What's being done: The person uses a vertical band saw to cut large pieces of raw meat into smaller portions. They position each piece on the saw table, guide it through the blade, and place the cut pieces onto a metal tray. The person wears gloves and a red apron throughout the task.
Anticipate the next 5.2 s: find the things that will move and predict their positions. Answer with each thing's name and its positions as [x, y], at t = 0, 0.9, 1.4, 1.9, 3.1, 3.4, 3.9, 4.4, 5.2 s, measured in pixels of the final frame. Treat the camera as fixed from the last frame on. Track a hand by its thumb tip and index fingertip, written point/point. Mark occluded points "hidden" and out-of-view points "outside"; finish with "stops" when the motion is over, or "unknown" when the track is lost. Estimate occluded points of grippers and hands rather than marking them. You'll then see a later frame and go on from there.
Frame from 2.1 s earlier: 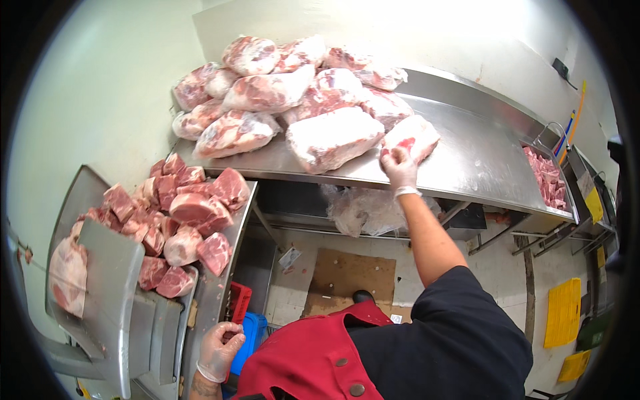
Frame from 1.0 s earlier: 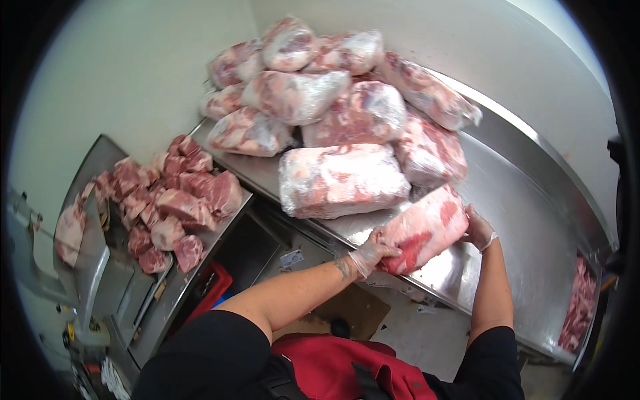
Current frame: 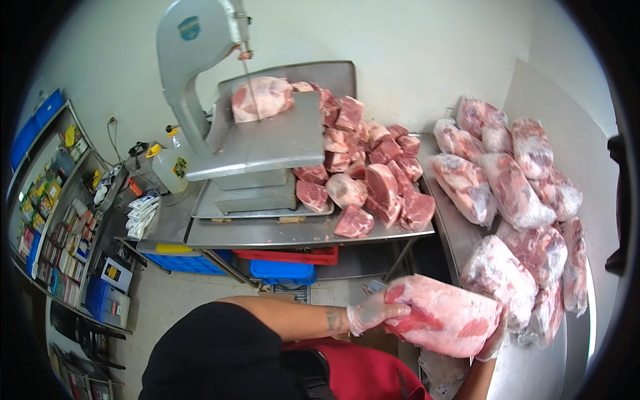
large unwrapped pork joint: [442, 315] [280, 129] [273, 126] [276, 121] [279, 112] [278, 111] [279, 106] [281, 101] [290, 92]
left hand: [409, 310]/[419, 288] [236, 136]/[240, 137] [233, 156]/[233, 135] [233, 148]/[236, 129] [239, 137]/[237, 123] [237, 134]/[231, 118] [238, 126]/[230, 115] [240, 120]/[231, 109] [244, 109]/[236, 102]
right hand: [506, 307]/[492, 298] [321, 97]/[334, 89] [305, 143]/[309, 96] [307, 132]/[310, 92] [304, 118]/[309, 85] [302, 116]/[309, 84] [301, 110]/[308, 81] [304, 104]/[309, 77] [303, 99]/[311, 72]

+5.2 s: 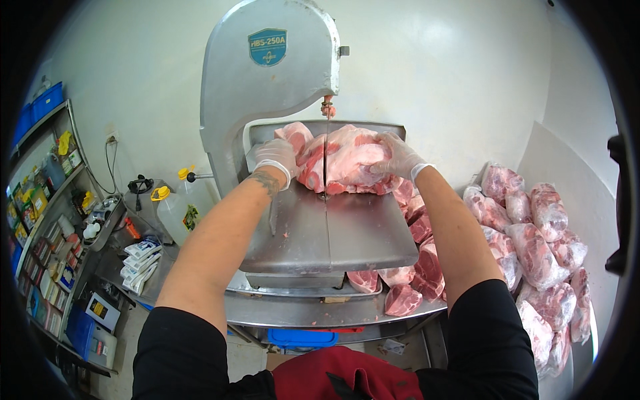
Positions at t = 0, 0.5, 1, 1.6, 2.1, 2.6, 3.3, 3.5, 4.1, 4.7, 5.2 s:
large unwrapped pork joint: [354, 160] [360, 162] [372, 176] [350, 219] [346, 208] [345, 203] [342, 192] [342, 189] [341, 185] [339, 178] [337, 169]
left hand: [295, 170]/[284, 159] [254, 238]/[247, 219] [260, 309]/[256, 288] [312, 262]/[297, 212] [303, 239]/[296, 202] [298, 231]/[297, 199] [296, 215]/[296, 187] [295, 212]/[295, 184] [295, 207]/[295, 179] [293, 196]/[289, 173] [293, 184]/[282, 161]
right hand: [371, 171]/[376, 139] [366, 141]/[376, 127] [373, 154]/[372, 149] [383, 234]/[388, 182] [384, 237]/[391, 182] [382, 231]/[389, 178] [379, 214]/[384, 170] [378, 210]/[383, 168] [376, 204]/[381, 164] [370, 194]/[377, 158] [368, 182]/[374, 154]

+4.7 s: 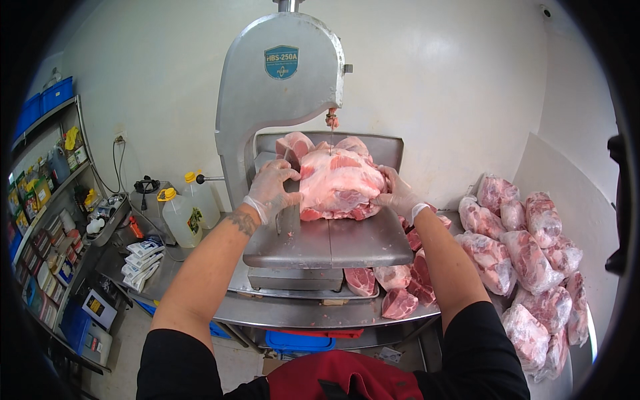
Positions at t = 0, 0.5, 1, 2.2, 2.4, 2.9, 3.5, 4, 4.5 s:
large unwrapped pork joint: [341, 185] [339, 177] [339, 169] [352, 175] [362, 181] [345, 216] [334, 210] [331, 200] [327, 195]
left hand: [298, 200]/[295, 178] [298, 189]/[288, 167] [298, 180]/[291, 159] [216, 288]/[206, 272] [233, 297]/[224, 279] [330, 251]/[315, 200] [308, 230]/[308, 191] [304, 217]/[305, 187] [295, 208]/[301, 182]
right hand: [369, 201]/[376, 168] [367, 190]/[374, 164] [365, 184]/[371, 157] [347, 147]/[342, 151] [359, 154]/[350, 155] [363, 201]/[375, 178] [364, 219]/[369, 201] [359, 208]/[363, 197] [356, 203]/[361, 193]

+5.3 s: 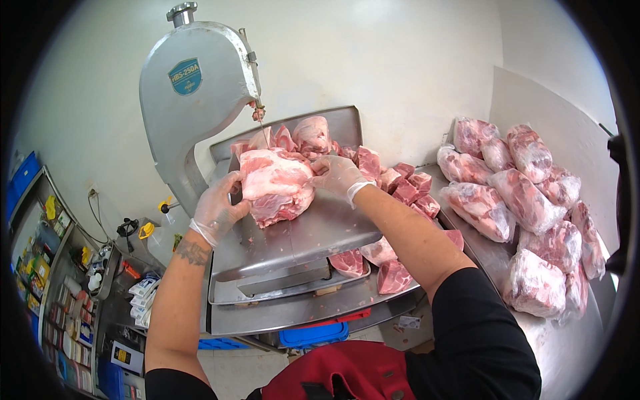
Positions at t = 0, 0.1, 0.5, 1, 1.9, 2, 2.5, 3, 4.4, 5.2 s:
large unwrapped pork joint: [277, 186] [277, 185] [277, 181] [277, 178] [277, 169] [277, 169] [287, 157] stops
left hand: [249, 202]/[246, 179] [248, 202]/[246, 179] [246, 198]/[246, 175] [247, 194]/[247, 171] [245, 182]/[244, 162] [245, 180]/[244, 161] [246, 173]/[237, 161] [233, 241]/[225, 226] [208, 257]/[200, 247] [192, 255]/[187, 246]
right hand: [310, 183]/[314, 172] [311, 182]/[314, 171] [310, 177]/[313, 167] [309, 174]/[313, 166] [307, 165]/[310, 157] [307, 164]/[310, 156] [306, 158]/[311, 151] [384, 185]/[382, 181] [296, 233]/[296, 230] [352, 226]/[352, 207]

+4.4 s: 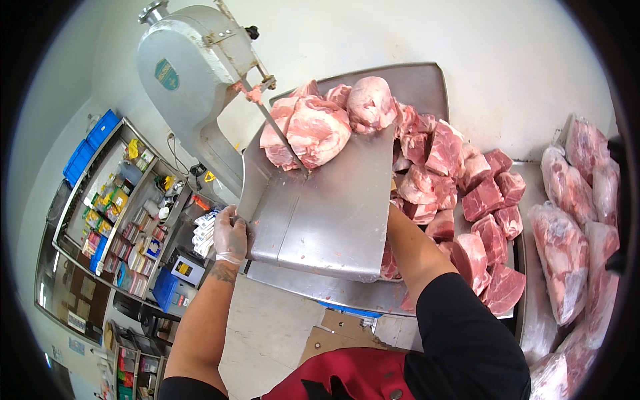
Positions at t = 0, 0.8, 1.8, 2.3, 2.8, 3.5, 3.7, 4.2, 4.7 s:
thick fat-edged pork wedge: [469, 263] [469, 263] [469, 252] [467, 250] [466, 257] [466, 301] [460, 318] outside hidden
left hand: [239, 220]/[235, 209] [230, 213]/[229, 204] [384, 327]/[394, 295] [466, 259]/[454, 236] [461, 240]/[457, 235] [470, 275]/[479, 279] [465, 290]/[477, 296] [427, 399]/[451, 393] unknown
right hand: [357, 201]/[360, 197] [393, 227]/[399, 205] [464, 261]/[489, 232] [457, 273]/[485, 238] [471, 287]/[489, 269] [465, 321]/[467, 312] [454, 337]/[466, 327] outside unknown

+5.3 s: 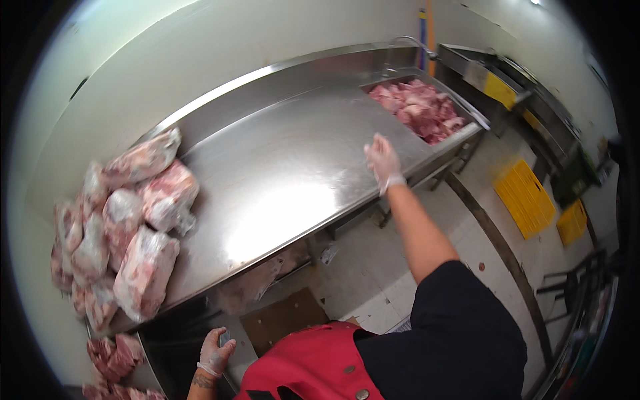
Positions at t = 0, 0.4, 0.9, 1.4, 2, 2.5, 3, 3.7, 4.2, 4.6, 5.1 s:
lean red pork slab: [129, 350] [129, 350] [129, 350] [132, 354] [140, 372] [141, 368] [142, 370] [264, 267] [378, 84] [371, 80] hidden
small fatty pork chunk: outside outside outside [157, 395] [154, 395] [158, 391] [165, 398] [177, 372] [211, 299] [267, 251] [385, 72]
left hand: [233, 343]/[224, 330] [207, 393]/[194, 391] outside/[156, 398] [172, 393]/[149, 390] [153, 398]/[151, 387] [156, 392]/[155, 382] [158, 398]/[159, 384] [169, 375]/[175, 347] [197, 301]/[215, 272] [254, 254]/[262, 239] [221, 300]/[218, 289]
right hand: [363, 145]/[373, 137] [228, 304]/[212, 294] [154, 372]/[134, 357] [135, 359]/[125, 345] [147, 370]/[140, 355] [151, 363]/[154, 347] [164, 362]/[161, 357] [295, 262]/[276, 252] [301, 177]/[298, 166] [269, 246]/[253, 241] [361, 98]/[357, 98]

